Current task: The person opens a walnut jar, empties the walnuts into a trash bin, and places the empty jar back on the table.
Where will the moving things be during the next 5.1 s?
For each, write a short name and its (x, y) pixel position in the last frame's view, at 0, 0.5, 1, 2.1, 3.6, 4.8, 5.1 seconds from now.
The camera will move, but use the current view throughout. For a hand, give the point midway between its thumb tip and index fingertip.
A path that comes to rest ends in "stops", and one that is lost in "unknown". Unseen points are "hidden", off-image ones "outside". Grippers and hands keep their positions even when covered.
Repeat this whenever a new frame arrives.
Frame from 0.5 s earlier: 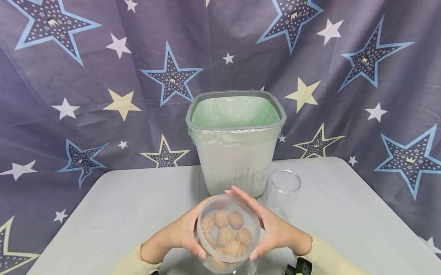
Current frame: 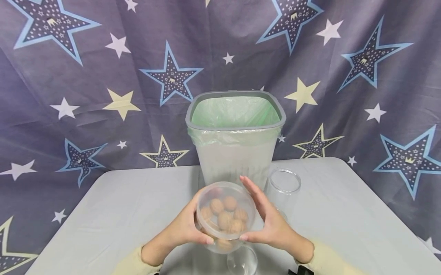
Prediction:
wide clear plastic jar: (224, 220) (220, 203) (220, 203) (222, 206) (230, 229) (229, 216) (226, 205)
large translucent round lid: (226, 210) (223, 197) (224, 196) (226, 201) (235, 221) (232, 207) (230, 198)
bunch of brown walnuts: (225, 218) (221, 204) (221, 204) (224, 207) (231, 228) (229, 215) (228, 205)
left hand: (212, 210) (211, 201) (211, 201) (215, 205) (219, 220) (218, 208) (218, 202)
right hand: (238, 204) (230, 198) (228, 199) (232, 201) (244, 215) (244, 202) (240, 197)

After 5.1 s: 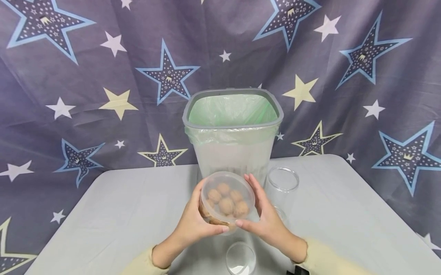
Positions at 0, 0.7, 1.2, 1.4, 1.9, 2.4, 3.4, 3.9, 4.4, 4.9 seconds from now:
wide clear plastic jar: (224, 203) (222, 201) (223, 202) (224, 204) (225, 215) (227, 223) (225, 226) (221, 207) stops
large translucent round lid: (228, 196) (226, 195) (227, 198) (228, 199) (228, 205) (229, 213) (226, 214) (228, 203) stops
bunch of brown walnuts: (225, 204) (223, 202) (225, 204) (226, 207) (226, 214) (227, 222) (225, 224) (221, 209) stops
left hand: (215, 200) (214, 200) (214, 201) (215, 202) (213, 207) (213, 211) (212, 211) (215, 205) stops
right hand: (238, 195) (230, 196) (232, 196) (233, 197) (233, 203) (235, 207) (239, 205) (235, 200) (232, 201) (230, 201)

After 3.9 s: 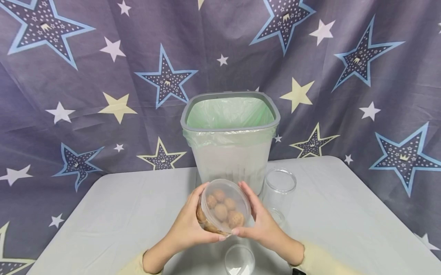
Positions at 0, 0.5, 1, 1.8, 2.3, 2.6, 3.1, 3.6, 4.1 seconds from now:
wide clear plastic jar: (220, 209) (220, 207) (219, 208) (221, 215) (209, 211) (197, 205) (185, 196) (189, 194) (192, 195)
large translucent round lid: (227, 205) (227, 204) (226, 205) (232, 210) (239, 205) (240, 206) (236, 211) (231, 222) (224, 226)
bunch of brown walnuts: (220, 211) (220, 209) (219, 209) (223, 216) (210, 212) (198, 205) (186, 196) (190, 195) (192, 197)
left hand: (214, 208) (214, 207) (214, 206) (216, 213) (205, 207) (190, 201) (176, 193) (180, 192) (181, 193)
right hand: (233, 202) (231, 203) (229, 203) (234, 208) (241, 204) (241, 206) (239, 209) (230, 216) (227, 216)

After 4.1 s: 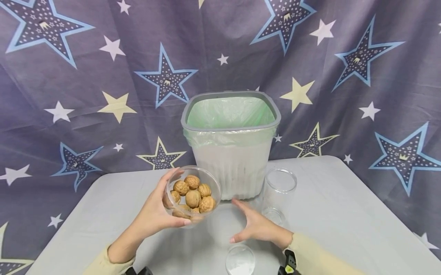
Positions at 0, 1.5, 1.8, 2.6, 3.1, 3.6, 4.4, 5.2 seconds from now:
wide clear plastic jar: (192, 195) (174, 172) (166, 165) (148, 124) (154, 104) (169, 91) (183, 83) (197, 89)
large translucent round lid: (225, 225) (215, 231) stops
bunch of brown walnuts: (192, 196) (174, 173) (166, 166) (150, 124) (154, 106) (167, 94) (180, 89) (194, 94)
left hand: (181, 193) (164, 171) (156, 163) (139, 120) (144, 102) (159, 89) (175, 84) (191, 90)
right hand: (228, 216) (234, 194) (249, 173) (278, 123) (275, 113) (268, 106) (269, 109) (268, 111)

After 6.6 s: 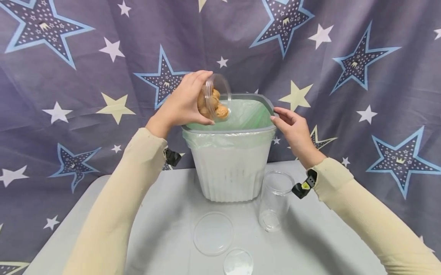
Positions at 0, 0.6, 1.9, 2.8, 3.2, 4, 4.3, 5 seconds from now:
bunch of brown walnuts: (213, 104) (215, 100) (213, 107) (208, 110) (208, 109) (214, 116) (212, 115) (208, 113)

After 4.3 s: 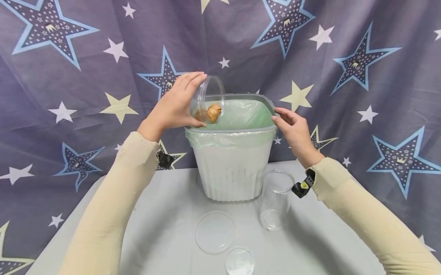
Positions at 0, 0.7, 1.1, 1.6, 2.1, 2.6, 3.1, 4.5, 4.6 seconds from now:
bunch of brown walnuts: (214, 115) (210, 113) (211, 112) (219, 116) (212, 113) (210, 112) (203, 112) (218, 113) (224, 112)

